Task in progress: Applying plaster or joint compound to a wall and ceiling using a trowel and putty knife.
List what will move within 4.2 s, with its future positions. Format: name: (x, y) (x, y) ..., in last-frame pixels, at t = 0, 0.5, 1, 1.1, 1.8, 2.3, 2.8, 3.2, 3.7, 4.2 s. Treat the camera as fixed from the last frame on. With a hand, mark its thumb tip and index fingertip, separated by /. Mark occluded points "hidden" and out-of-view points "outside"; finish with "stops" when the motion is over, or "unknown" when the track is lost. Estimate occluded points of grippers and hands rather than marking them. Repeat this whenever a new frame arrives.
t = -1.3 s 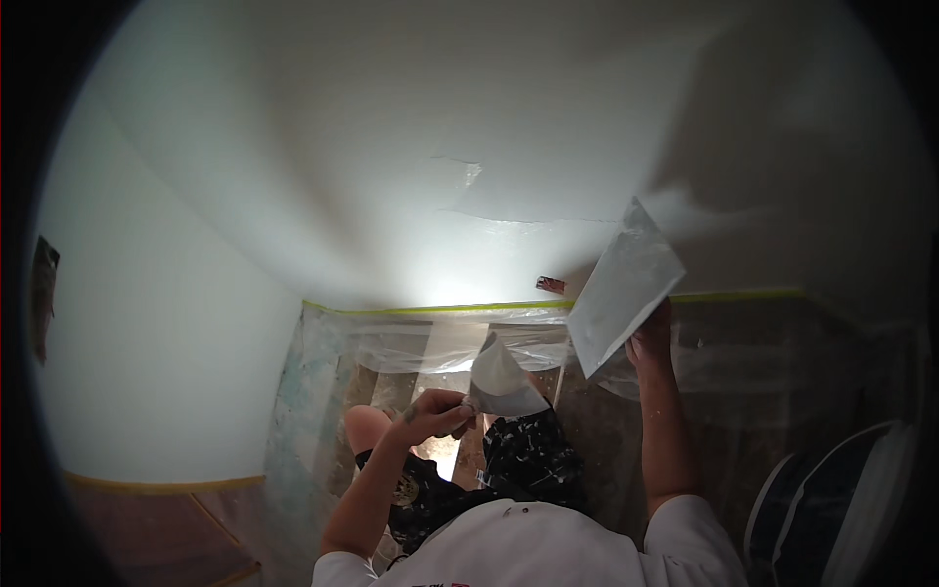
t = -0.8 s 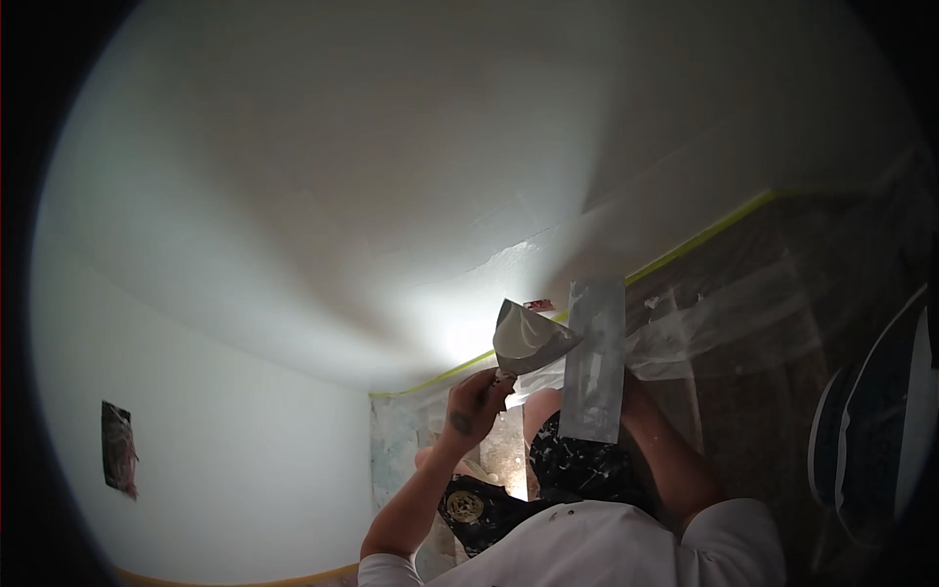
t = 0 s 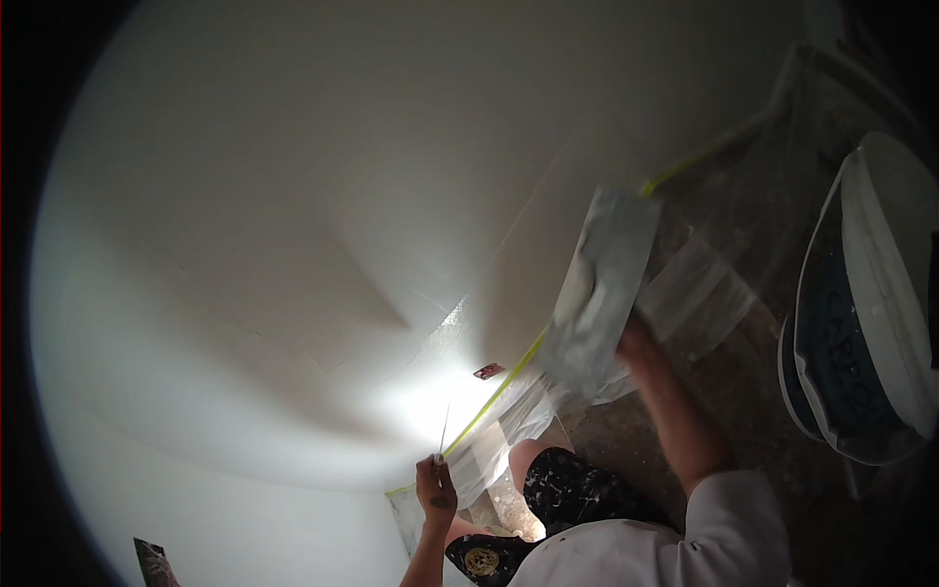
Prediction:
rectangular steel plastering trowel: (599, 291) (585, 154) (420, 326) (399, 349) (410, 403) (530, 407) (625, 128) (508, 197) (397, 367) (512, 347)
wide metal putty knife: (445, 430) (442, 451) (421, 481) (412, 492) (418, 499) (500, 402) (445, 389) (412, 436) (413, 475) (459, 417)
left hand: (444, 462)/(437, 457) (457, 479)/(451, 479) (441, 502)/(438, 504) (434, 510)/(431, 512) (415, 520)/(427, 521) (477, 426)/(471, 412) (476, 444)/(495, 448) (427, 479)/(479, 488) (422, 524)/(461, 530) (445, 455)/(468, 462)
right hand: (606, 289)/(590, 277) (588, 165)/(592, 165) (425, 349)/(442, 345) (407, 369)/(421, 364) (407, 418)/(403, 405) (514, 431)/(505, 399) (636, 139)/(638, 138) (515, 217)/(536, 214) (413, 366)/(428, 364) (478, 360)/(476, 358)

